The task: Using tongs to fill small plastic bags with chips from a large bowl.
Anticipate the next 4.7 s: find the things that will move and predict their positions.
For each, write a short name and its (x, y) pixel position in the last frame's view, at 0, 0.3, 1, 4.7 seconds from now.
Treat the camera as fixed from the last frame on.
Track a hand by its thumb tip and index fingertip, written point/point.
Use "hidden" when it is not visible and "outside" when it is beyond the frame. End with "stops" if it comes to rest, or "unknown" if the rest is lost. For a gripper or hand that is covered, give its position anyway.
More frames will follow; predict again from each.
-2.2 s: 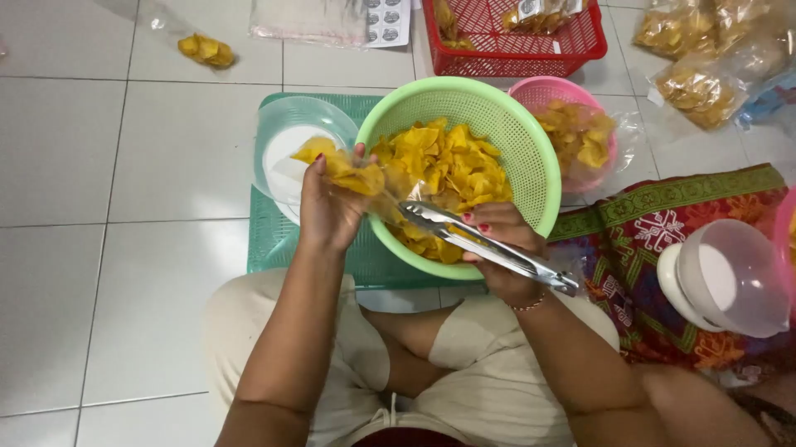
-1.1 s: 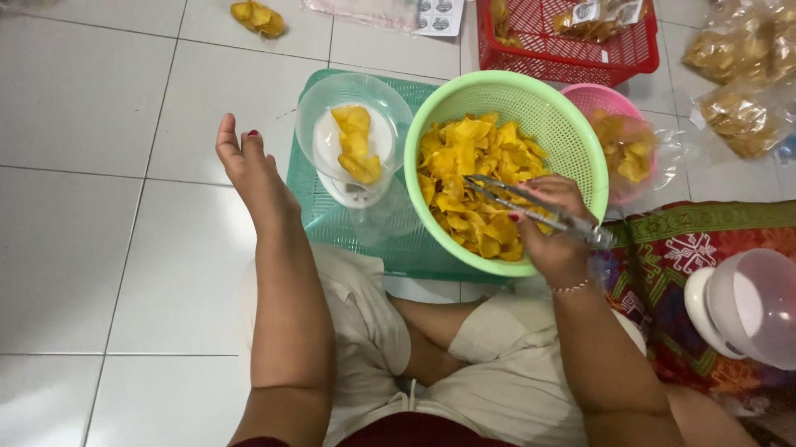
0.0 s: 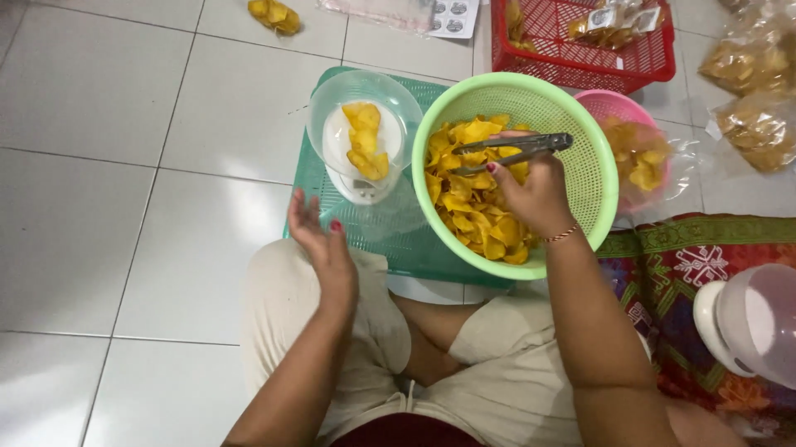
metal tongs: (514, 151) (519, 161) (475, 245) hidden
left hand: (333, 217)/(292, 196) (394, 239)/(391, 225) (397, 233)/(401, 240) unknown
right hand: (490, 165)/(500, 140) (491, 172)/(502, 154) (444, 253)/(457, 234) (603, 315)/(607, 316)

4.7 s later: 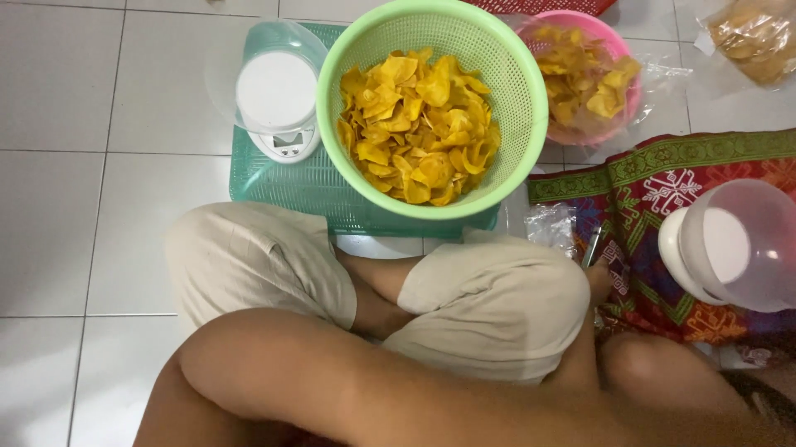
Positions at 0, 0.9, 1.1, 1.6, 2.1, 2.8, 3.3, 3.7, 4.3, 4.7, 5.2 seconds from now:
metal tongs: hidden (780, 234) (795, 170) (562, 118) (601, 103) (484, 143) (474, 141) (414, 165) (457, 150) (467, 140) (444, 143)
small clear plastic chip bag: hidden (634, 211) (620, 193) (441, 119) (454, 131) (372, 81) (373, 91) (357, 114) (386, 119) (421, 108) (372, 98)
right hand: (585, 268)/(591, 270) (714, 231)/(730, 221) (689, 173)/(709, 160) (504, 140)/(506, 114) (553, 101)/(551, 100) (448, 142)/(445, 137) (420, 156)/(439, 117) (406, 158)/(407, 133) (437, 146)/(442, 132) (439, 145)/(442, 131) (394, 191)/(418, 136)

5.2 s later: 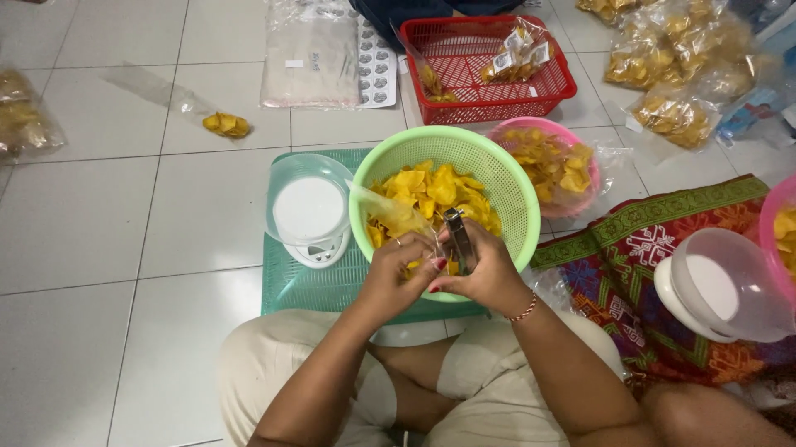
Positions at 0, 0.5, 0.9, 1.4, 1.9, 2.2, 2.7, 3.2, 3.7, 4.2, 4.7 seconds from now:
metal tongs: (459, 242) (463, 230) (487, 234) (457, 246) (463, 274) (463, 275) (524, 209) (466, 227) (528, 224) (445, 268) (457, 267)
small clear plastic chip bag: (396, 215) (405, 203) (424, 216) (337, 227) (354, 234) (346, 242) (375, 235) (366, 231) stops
left hand: (441, 263)/(435, 270) (441, 265)/(430, 276) (464, 279)/(460, 238) (393, 251)/(358, 193) (394, 274)/(357, 207) (379, 259)/(337, 198) (334, 223)/(330, 190) (324, 216)/(328, 188) (328, 213)/(337, 190) (358, 218)/(365, 197) (369, 221)/(376, 198)
right hand: (424, 287)/(436, 239) (449, 251)/(451, 237) (476, 226)/(474, 215) (434, 252)/(448, 244) (453, 278)/(410, 240) (454, 276)/(411, 243) (547, 192)/(532, 179) (442, 246)/(466, 194) (511, 240)/(516, 208) (425, 284)/(428, 262) (433, 278)/(438, 251)

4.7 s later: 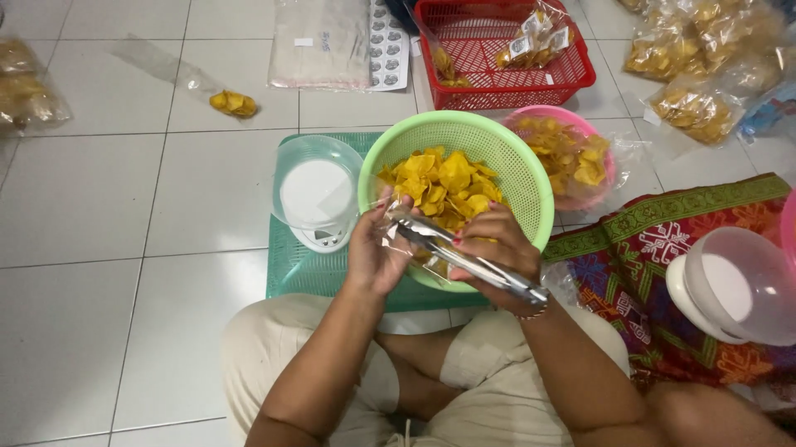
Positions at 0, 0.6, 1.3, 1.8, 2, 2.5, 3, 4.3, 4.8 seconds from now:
metal tongs: (473, 260) (526, 177) (501, 282) (457, 285) (444, 280) (468, 277) (481, 260) (548, 189) (517, 193)
small clear plastic chip bag: (377, 217) (367, 211) (361, 216) (366, 219) (382, 204) (356, 203) (373, 217) (361, 215) (360, 215)
left hand: (381, 209)/(388, 186) (344, 196)/(357, 175) (339, 193)/(352, 178) (353, 198)/(369, 177) (390, 210)/(397, 196) (356, 195)/(374, 184) (353, 194)/(357, 173) (324, 186)/(332, 170) (321, 187)/(328, 172)
right hand: (447, 270)/(454, 243) (504, 181)/(526, 163) (475, 296)/(485, 275) (439, 296)/(443, 282) (427, 282)/(430, 275) (444, 291)/(460, 262) (457, 266)/(468, 244) (521, 194)/(536, 175) (496, 201)/(513, 175)

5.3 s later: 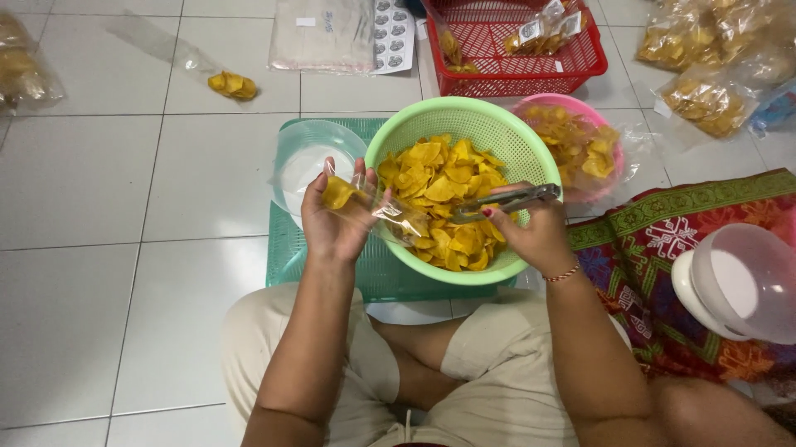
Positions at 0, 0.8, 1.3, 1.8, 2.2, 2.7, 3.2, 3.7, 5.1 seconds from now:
metal tongs: (506, 204) (489, 243) (460, 260) (473, 257) (498, 263) (555, 216) (492, 200) (525, 216) (518, 206)
small clear plastic chip bag: (362, 202) (381, 206) (384, 190) (359, 183) (378, 207) (370, 204) (358, 198) (362, 202) (364, 207)
left hand: (322, 174)/(328, 159) (363, 185)/(374, 165) (396, 201)/(405, 184) (360, 182)/(373, 167) (342, 178)/(360, 155) (335, 180)/(344, 164) (320, 177)/(332, 167) (323, 180)/(334, 173) (318, 182)/(334, 172)
right hand: (485, 210)/(493, 197) (460, 261)/(470, 227) (435, 263)/(443, 241) (448, 272)/(469, 237) (469, 273)/(478, 246) (531, 223)/(547, 195) (469, 206)/(481, 186) (541, 224)/(525, 199) (509, 212)/(505, 201)

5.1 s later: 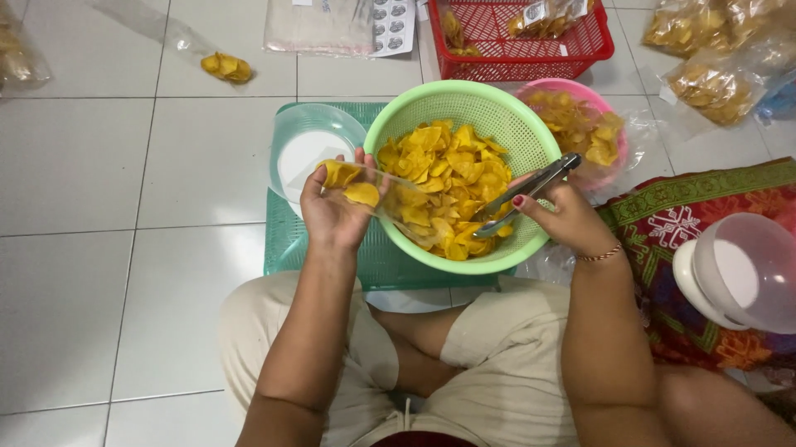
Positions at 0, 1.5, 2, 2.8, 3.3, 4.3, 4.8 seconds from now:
metal tongs: (527, 195) (508, 180) (555, 163) (524, 178) (550, 169) (514, 176) (572, 170)
right hand: (518, 200)/(513, 189) (492, 183)/(495, 170) (544, 161)/(545, 152) (513, 181)/(511, 170) (542, 168)/(534, 163) (498, 180)/(499, 168) (581, 167)/(564, 155)

